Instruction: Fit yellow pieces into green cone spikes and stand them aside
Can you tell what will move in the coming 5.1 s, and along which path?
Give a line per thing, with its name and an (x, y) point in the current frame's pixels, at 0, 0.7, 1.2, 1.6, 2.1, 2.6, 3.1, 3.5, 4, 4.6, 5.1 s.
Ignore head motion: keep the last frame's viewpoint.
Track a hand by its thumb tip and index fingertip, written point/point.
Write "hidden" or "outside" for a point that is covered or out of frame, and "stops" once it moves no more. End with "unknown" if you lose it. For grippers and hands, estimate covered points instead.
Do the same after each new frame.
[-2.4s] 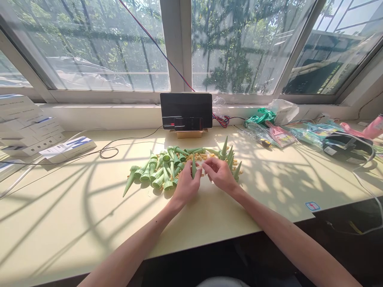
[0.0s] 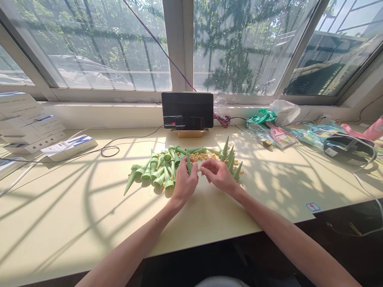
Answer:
right hand: (199, 168)/(202, 171) (198, 170)/(199, 171) (197, 174)/(199, 166) (198, 173)/(198, 169) (198, 172)/(200, 171) (196, 173)/(198, 169) (197, 172)/(199, 173) (198, 169)/(202, 178) (197, 172)/(200, 175) (198, 172)/(200, 175) (199, 169)/(204, 179)

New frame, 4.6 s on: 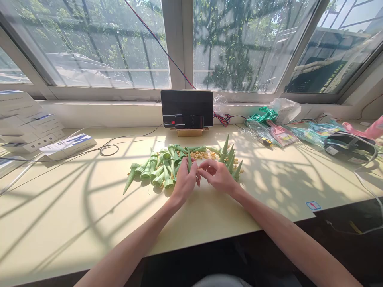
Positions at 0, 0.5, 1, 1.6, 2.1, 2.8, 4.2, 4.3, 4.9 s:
right hand: (197, 171)/(199, 173) (198, 168)/(203, 178) (197, 171)/(200, 173) (199, 168)/(202, 176) (197, 170)/(200, 174) (198, 170)/(201, 174) (199, 171)/(203, 176) stops

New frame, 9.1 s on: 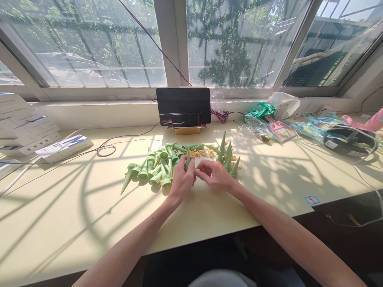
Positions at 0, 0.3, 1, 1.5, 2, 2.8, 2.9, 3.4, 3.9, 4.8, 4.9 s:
left hand: (195, 159)/(195, 163) (196, 159)/(194, 164) (196, 159)/(194, 166) (196, 159)/(194, 167) (198, 160)/(196, 168) (196, 157)/(194, 165) (195, 157)/(193, 165) (197, 160)/(197, 161) (200, 162)/(198, 161) (203, 165)/(200, 160) (203, 166)/(200, 160)
right hand: (195, 174)/(200, 177) (195, 172)/(202, 180) (194, 173)/(200, 177) (196, 171)/(203, 180) (195, 174)/(199, 183) (195, 167)/(203, 178) (195, 169)/(202, 178) (198, 166)/(204, 175) stops

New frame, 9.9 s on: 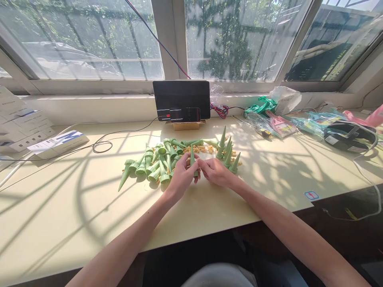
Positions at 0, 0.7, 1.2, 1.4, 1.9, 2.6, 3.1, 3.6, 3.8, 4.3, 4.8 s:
right hand: (195, 159)/(203, 179) (196, 159)/(205, 177) (197, 160)/(201, 178) (197, 159)/(203, 177) (197, 159)/(203, 176) (199, 158)/(203, 173) (199, 157)/(205, 176) (199, 157)/(205, 174) (198, 157)/(206, 174) (198, 156)/(207, 171) (197, 157)/(209, 170)

